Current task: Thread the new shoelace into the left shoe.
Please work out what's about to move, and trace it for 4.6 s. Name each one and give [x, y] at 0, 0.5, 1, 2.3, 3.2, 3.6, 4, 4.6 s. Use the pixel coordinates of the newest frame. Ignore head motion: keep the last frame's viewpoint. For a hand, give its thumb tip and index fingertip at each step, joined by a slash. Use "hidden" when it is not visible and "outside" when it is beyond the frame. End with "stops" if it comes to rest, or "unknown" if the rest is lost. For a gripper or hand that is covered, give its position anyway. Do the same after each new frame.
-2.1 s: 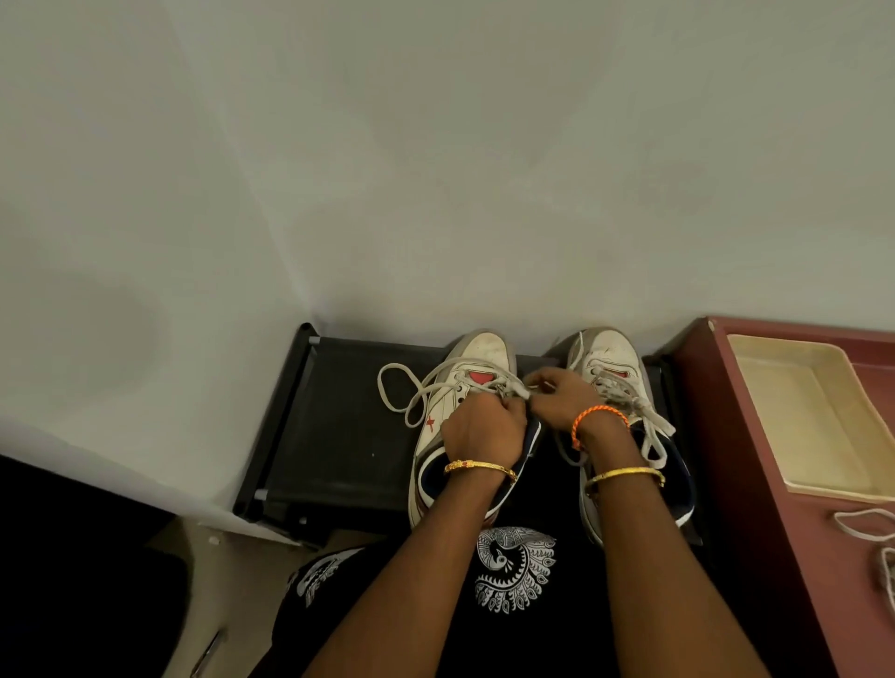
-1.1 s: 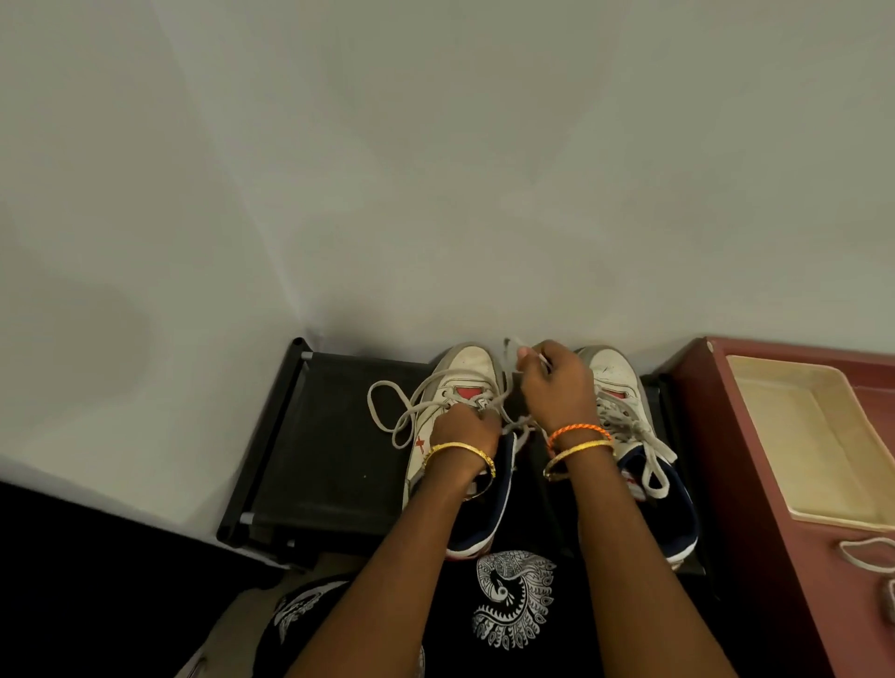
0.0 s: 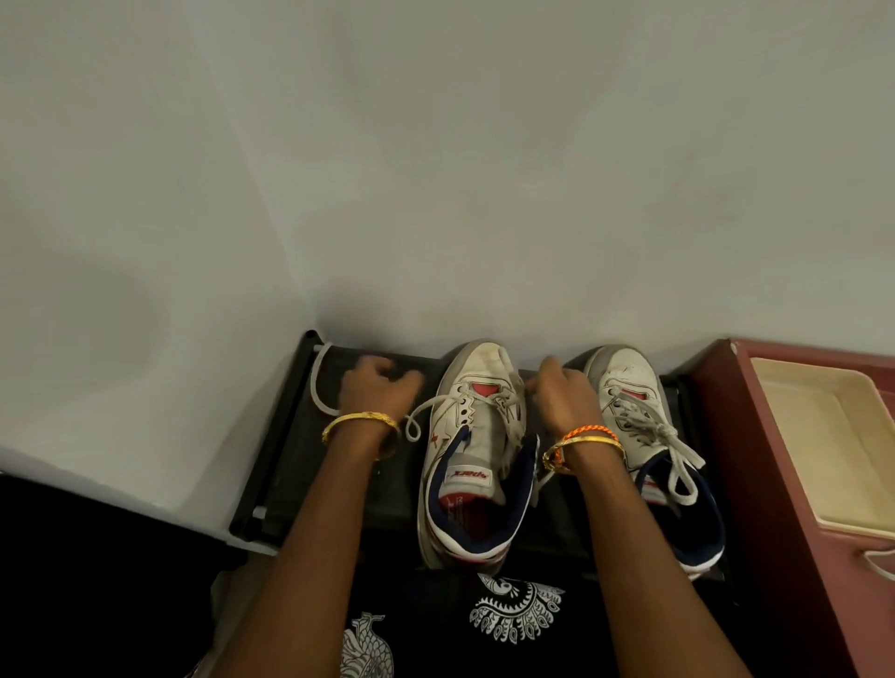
white shoelace: [454, 403] [383, 412] [456, 402] [423, 390] [433, 397] [395, 407] [436, 400] [426, 402]
left hand: [417, 372]/[389, 365] [464, 408]/[462, 404] [431, 407]/[450, 404] [361, 347]/[364, 358] [418, 384]/[417, 383] [325, 399]/[298, 375] [425, 394]/[425, 392] [416, 394]/[422, 368]
right hand: [545, 364]/[523, 392] [517, 379]/[504, 387] [481, 389]/[475, 389] [504, 419]/[525, 399] [515, 418]/[520, 416] [521, 424]/[512, 419] stops

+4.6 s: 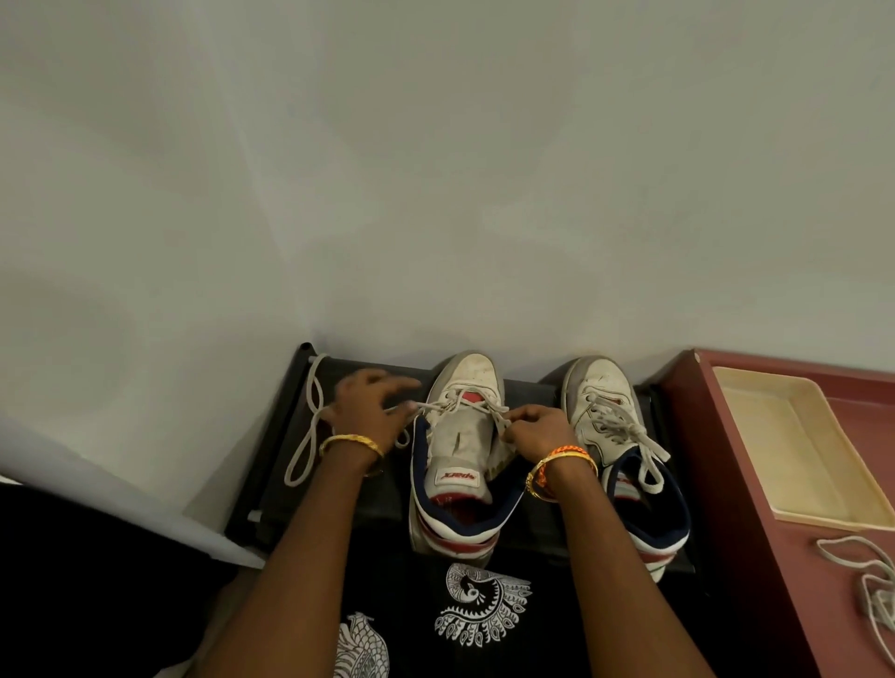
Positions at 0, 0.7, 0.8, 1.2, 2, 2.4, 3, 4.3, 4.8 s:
white shoelace: [417, 407] [390, 423] [388, 424] [417, 402] [439, 383] [448, 396] [433, 376] [364, 422] [364, 424]
left hand: [407, 399]/[413, 374] [382, 427]/[361, 440] [393, 442]/[372, 457] [404, 399]/[408, 390] [357, 340]/[360, 326] [426, 356]/[388, 336] [378, 347]/[386, 357] [477, 390]/[473, 390] [485, 404]/[481, 403]
right hand: [508, 433]/[497, 422] [513, 427]/[506, 425] [511, 429]/[508, 425] [509, 414]/[508, 410] [551, 358]/[533, 359] [512, 361]/[506, 354] [531, 373]/[534, 376] [507, 419]/[494, 415] [513, 422]/[509, 418]

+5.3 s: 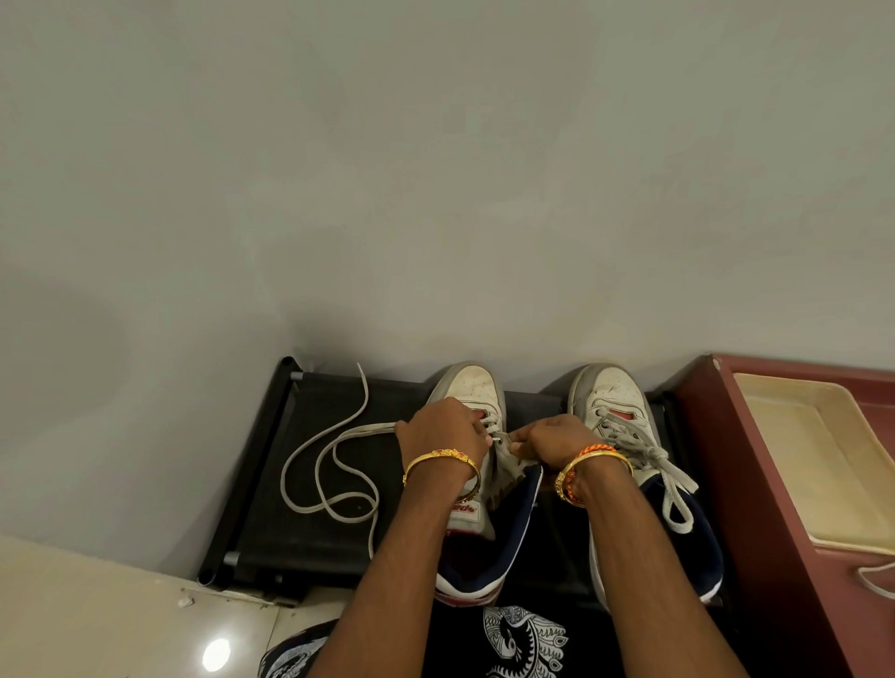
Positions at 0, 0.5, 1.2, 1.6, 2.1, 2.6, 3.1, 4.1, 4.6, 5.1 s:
white shoelace: [352, 452] [352, 450] [373, 447] [397, 447] [416, 451] [412, 431] [479, 442] [527, 445] [486, 434] [482, 431]
left hand: [488, 425]/[475, 422] [490, 427]/[474, 420] [543, 459]/[519, 484] [532, 513]/[510, 508] [523, 501]/[498, 497] [518, 504]/[494, 502] [513, 499]/[487, 493] [505, 493]/[478, 458] [529, 466]/[506, 478] [436, 451]/[436, 448]
right hand: [522, 441]/[510, 438] [517, 445]/[504, 445] [520, 427]/[519, 438] [559, 395]/[557, 406] [554, 343]/[553, 357] [524, 421]/[518, 427] [594, 326]/[605, 345] [590, 368]/[623, 400] [527, 439]/[520, 434] [515, 430]/[512, 445]

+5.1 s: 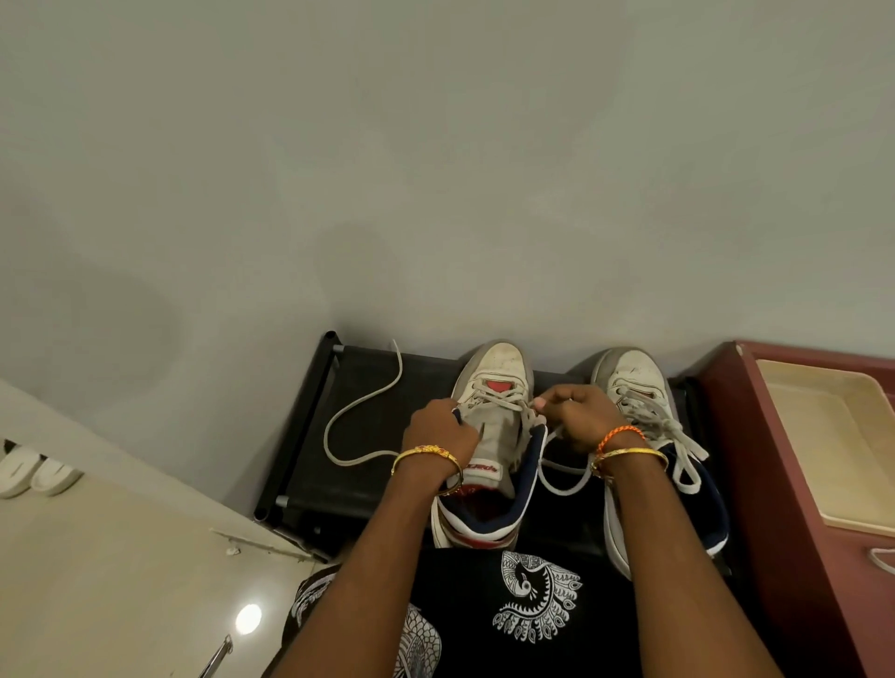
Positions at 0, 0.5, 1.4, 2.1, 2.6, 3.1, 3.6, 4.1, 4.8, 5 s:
white shoelace: [506, 401] [514, 403] [464, 404] [459, 405] [454, 401] [434, 380] [460, 400] [427, 372] [453, 406] [447, 382]
left hand: [464, 416]/[463, 416] [478, 404]/[470, 398] [453, 407]/[456, 406] [450, 396]/[446, 409] [442, 391]/[447, 402] [306, 254]/[320, 255] [434, 404]/[454, 401] [379, 313]/[374, 310] [436, 409]/[447, 409] [425, 354]/[425, 360]
right hand: [537, 401]/[534, 414] [576, 391]/[567, 392] [471, 403]/[468, 396] [469, 409]/[474, 397] [503, 425]/[525, 381] [523, 434]/[549, 406] [525, 430]/[539, 412] stops

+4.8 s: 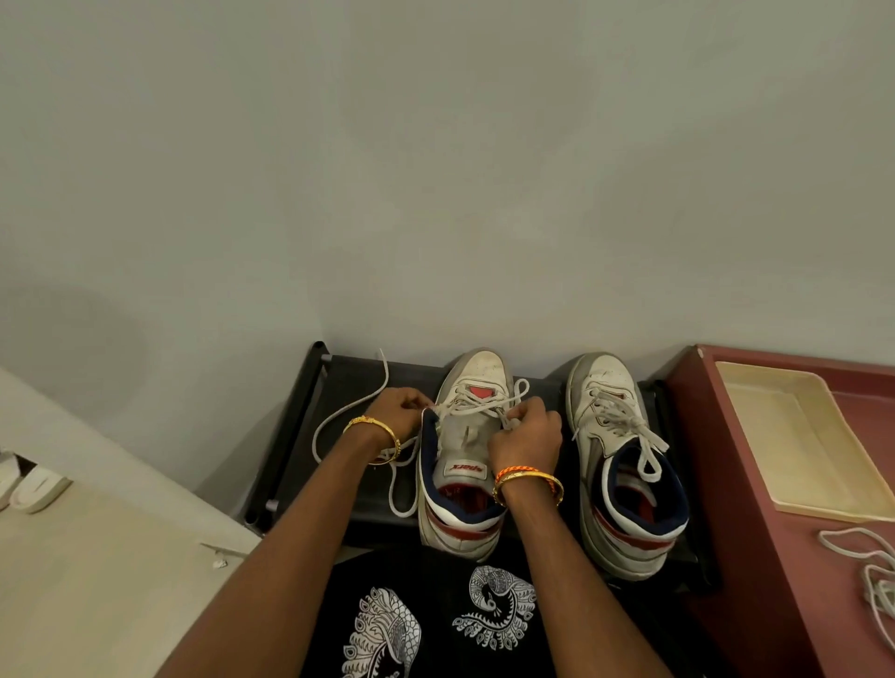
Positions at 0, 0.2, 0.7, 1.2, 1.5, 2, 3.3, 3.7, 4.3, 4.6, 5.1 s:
white shoelace: [436, 410] [431, 387] [414, 376] [398, 437] [397, 432] [445, 366] [469, 382] [453, 398] [409, 414] stops
left hand: [421, 412]/[431, 412] [410, 360]/[410, 366] [390, 312]/[403, 314] [419, 417]/[433, 406] [432, 380]/[432, 396] [499, 268]/[523, 286] [455, 363]/[411, 353] [476, 387]/[476, 383] [491, 409]/[485, 394] [493, 415]/[481, 394] [505, 399]/[499, 398]
right hand: [505, 429]/[513, 413] [501, 430]/[511, 415] [498, 430]/[512, 412] [497, 426]/[509, 409] [501, 420]/[506, 409] [442, 319]/[453, 300] [519, 376]/[518, 371] [495, 400]/[497, 403] [519, 425]/[508, 422] [518, 424]/[508, 420] [515, 416]/[509, 421]

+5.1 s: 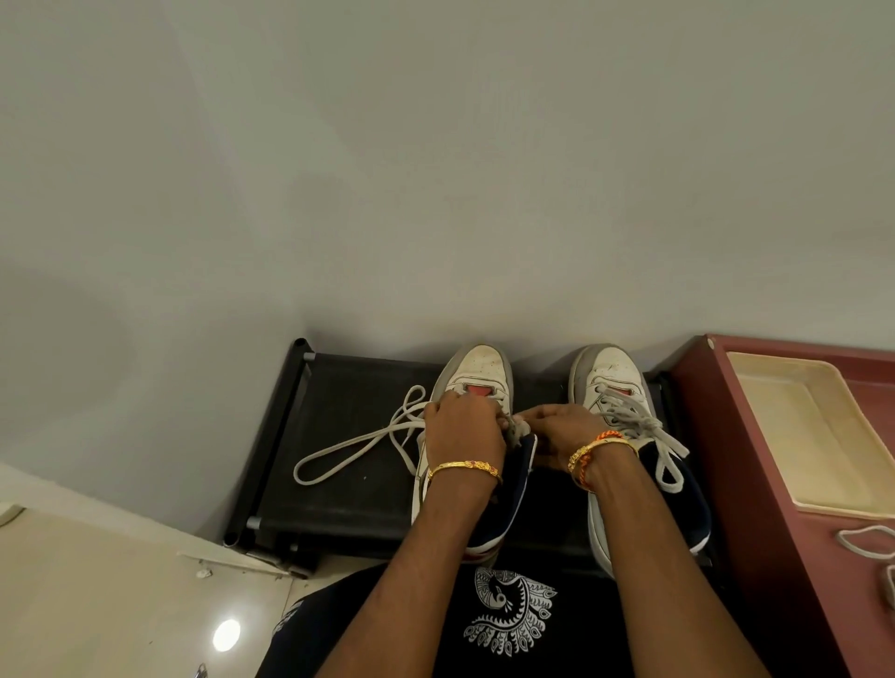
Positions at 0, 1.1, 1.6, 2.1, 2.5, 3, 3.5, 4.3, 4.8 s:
white shoelace: [403, 419] [508, 428] [467, 410] [537, 409] [515, 418] [509, 416] [483, 411] [478, 405] [539, 422]
left hand: [507, 402]/[500, 399] [525, 467]/[510, 475] [523, 468]/[510, 481] [516, 462]/[501, 470] [517, 464]/[504, 472] [511, 465]/[503, 477] [422, 363]/[428, 368] [422, 390]/[411, 406] [446, 405]/[441, 405]
right hand: [517, 418]/[511, 425] [559, 349]/[555, 356] [528, 416]/[516, 421] [660, 276]/[652, 278] [537, 378]/[528, 405] [515, 388]/[528, 409] [509, 402]/[516, 416] [532, 400]/[533, 420] [597, 411]/[551, 415]

